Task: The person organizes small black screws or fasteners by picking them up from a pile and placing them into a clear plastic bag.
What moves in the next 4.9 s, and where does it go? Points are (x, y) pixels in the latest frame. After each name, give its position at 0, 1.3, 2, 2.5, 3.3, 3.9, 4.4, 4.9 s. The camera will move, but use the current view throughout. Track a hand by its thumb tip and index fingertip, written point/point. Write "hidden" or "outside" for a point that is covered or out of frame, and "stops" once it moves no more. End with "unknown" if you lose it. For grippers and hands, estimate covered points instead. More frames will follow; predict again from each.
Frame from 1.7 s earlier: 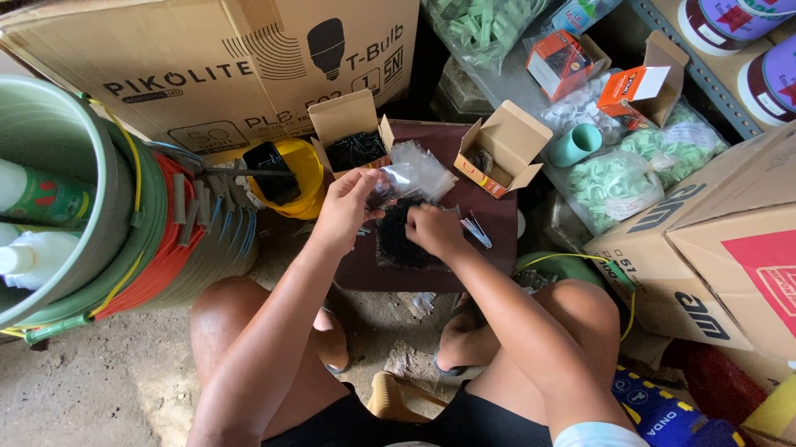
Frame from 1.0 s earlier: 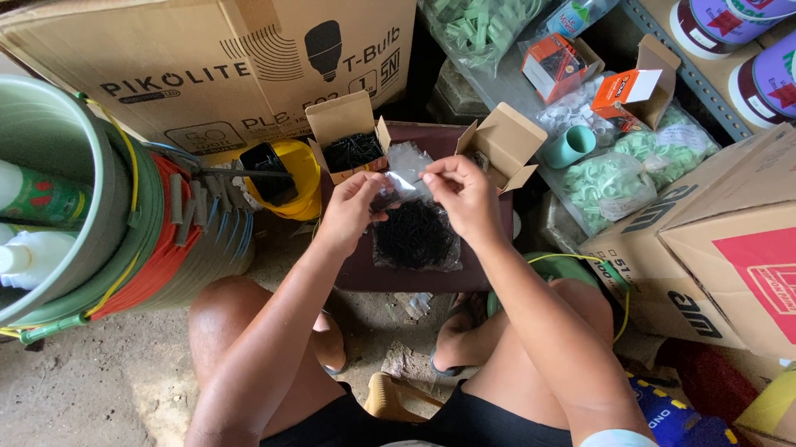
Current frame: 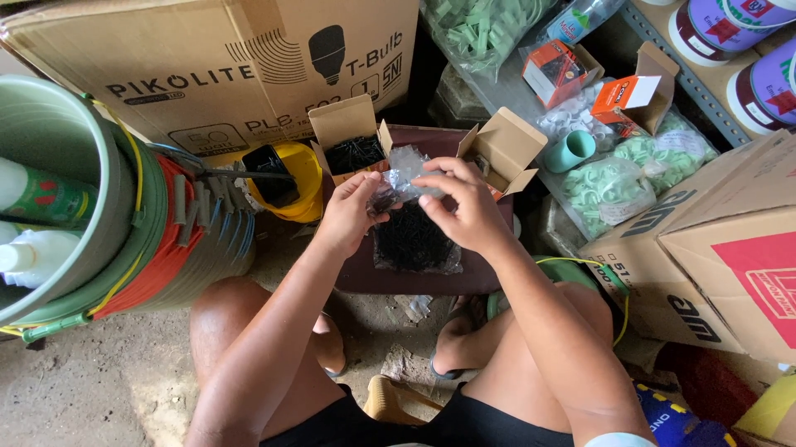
right hand: (422, 196)/(414, 184) (429, 183)/(426, 180) (397, 242)/(399, 237) (429, 189)/(428, 182) (411, 202)/(416, 193) (416, 194)/(409, 193) (415, 194)/(403, 187) (406, 206)/(407, 190)

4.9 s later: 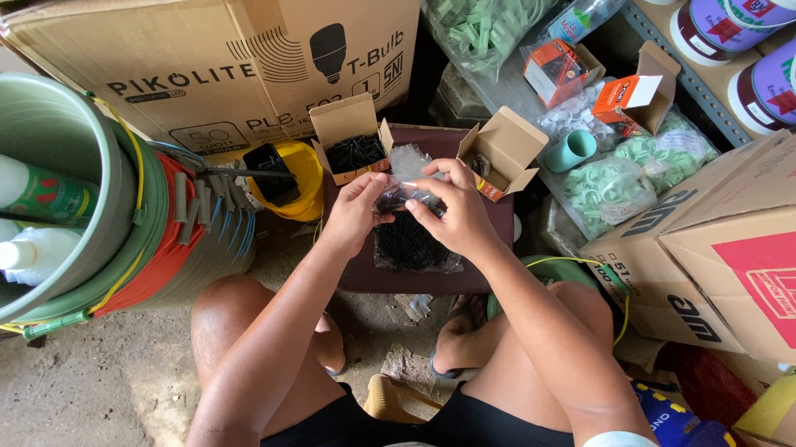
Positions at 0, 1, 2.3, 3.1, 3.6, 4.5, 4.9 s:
small clear plastic bag with black screws: (400, 196) (391, 190) (393, 190) (400, 202) (402, 206) (411, 214) (423, 206)
left hand: (381, 176)/(392, 187) (375, 174)/(385, 181) (376, 175)/(385, 184) (390, 182)/(399, 194) (397, 186)/(406, 197) (403, 189)/(414, 203) (425, 226)/(422, 212)
right hand: (409, 203)/(409, 187) (404, 232)/(408, 235) (445, 170)/(433, 154) (426, 193)/(418, 191) (418, 203)/(417, 191) (415, 209)/(416, 199) (435, 177)/(430, 171)

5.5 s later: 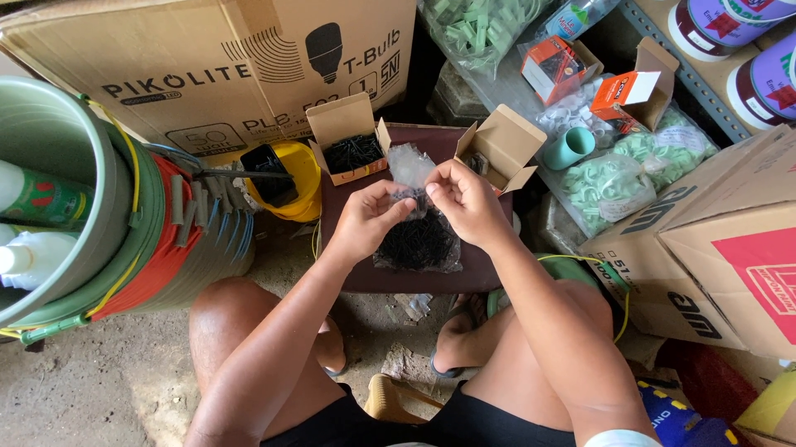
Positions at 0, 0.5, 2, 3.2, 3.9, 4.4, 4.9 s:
small clear plastic bag with black screws: (413, 205) (412, 207) (396, 224) (399, 224) (400, 228) (400, 230) (411, 239)
left hand: (415, 202)/(416, 196) (409, 194)/(411, 187) (397, 192)/(396, 196) (403, 192)/(402, 188) (407, 206)/(404, 204) (407, 206)/(404, 202) (410, 216)/(409, 214)
right hand: (429, 185)/(427, 183) (423, 190)/(421, 190) (401, 202)/(399, 193) (408, 200)/(412, 200) (413, 205)/(407, 196) (413, 203)/(407, 199) (422, 203)/(415, 213)

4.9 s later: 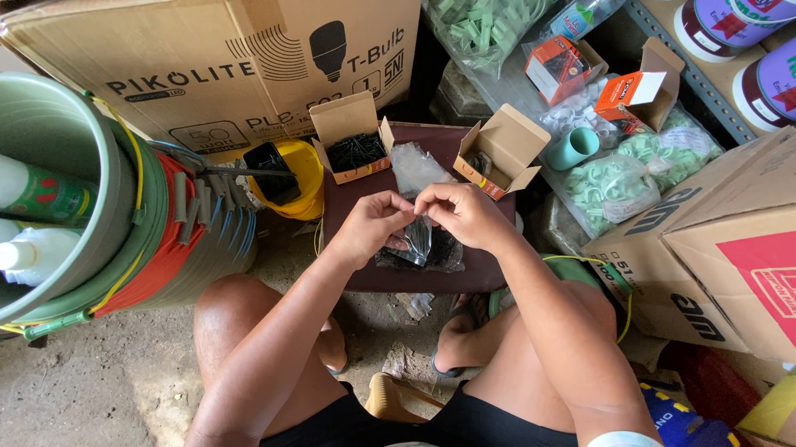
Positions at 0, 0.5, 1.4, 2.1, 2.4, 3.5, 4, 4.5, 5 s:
small clear plastic bag with black screws: (414, 238) (415, 228) (413, 232) (413, 230) (411, 230) (410, 225) (411, 224) (410, 223) (404, 220)
left hand: (413, 215)/(413, 213) (414, 205)/(410, 204) (410, 204)/(412, 209) (416, 207)/(417, 208) (406, 207)/(408, 208) (405, 206)/(412, 203) (408, 207)/(410, 203) (405, 203)/(408, 202) (399, 201)/(403, 200)
right hand: (426, 203)/(418, 212) (420, 205)/(419, 198) (424, 204)/(416, 203) (423, 205)/(419, 199) (419, 206)/(417, 200) (425, 201)/(417, 201) (424, 209)/(422, 208) (427, 206)/(422, 201) (454, 210)/(465, 201)

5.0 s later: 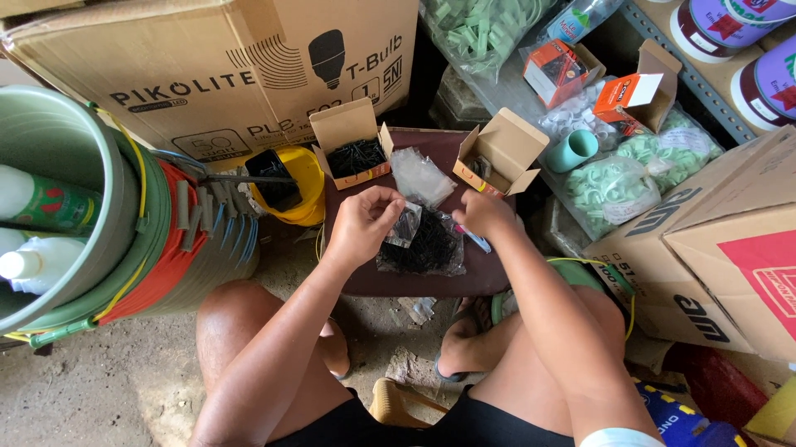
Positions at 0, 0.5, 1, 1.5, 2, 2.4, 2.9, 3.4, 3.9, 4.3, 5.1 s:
small clear plastic bag with black screws: (403, 223) (403, 225) (405, 227) (412, 226) (406, 228) (407, 229) (413, 212) (411, 210) (400, 200) (403, 198) (487, 167)
small pink and silver stapler: (475, 237) (461, 227) (440, 199) (429, 223) (429, 224) (425, 221) (441, 204) (439, 201) (444, 221) (446, 232) (446, 232)
left hand: (397, 205)/(402, 203) (400, 206)/(403, 205) (403, 208)/(408, 203) (410, 211)/(419, 205) (413, 215)/(420, 213) (410, 215)/(412, 210) (398, 195)/(401, 196) (405, 191)/(407, 193) (389, 180)/(390, 182) (393, 180)/(393, 182) (396, 174)/(399, 173)
right hand: (454, 213)/(464, 204) (469, 225)/(471, 219) (442, 207)/(430, 186) (417, 233)/(420, 210) (421, 234)/(426, 215) (416, 227)/(423, 215) (419, 215)/(427, 213) (421, 214)/(424, 205) (446, 233)/(456, 221) (426, 207)/(438, 204) (504, 163)/(517, 159)

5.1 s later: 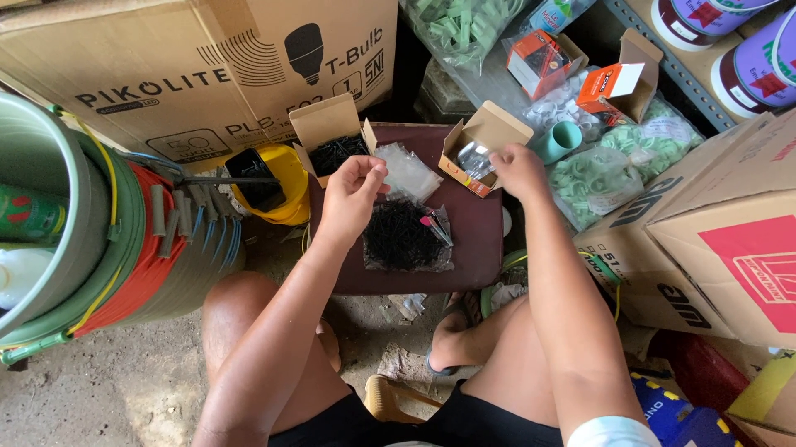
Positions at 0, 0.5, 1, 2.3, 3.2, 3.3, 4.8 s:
small empty clear plastic bag: hidden (403, 167) (397, 163) (390, 172) (381, 211) (377, 218) (371, 197)
left hand: (383, 168)/(386, 167) (372, 169)/(377, 170) (359, 172)/(363, 171) (382, 186)/(373, 173) (396, 197)/(389, 194) (399, 202)/(391, 199) (379, 182)/(381, 204)
right hand: (492, 154)/(505, 150) (430, 190)/(425, 178) (424, 183)/(422, 181) (394, 172)/(417, 173) (397, 189)/(400, 195) (394, 190)/(396, 198) (395, 225)/(398, 221)

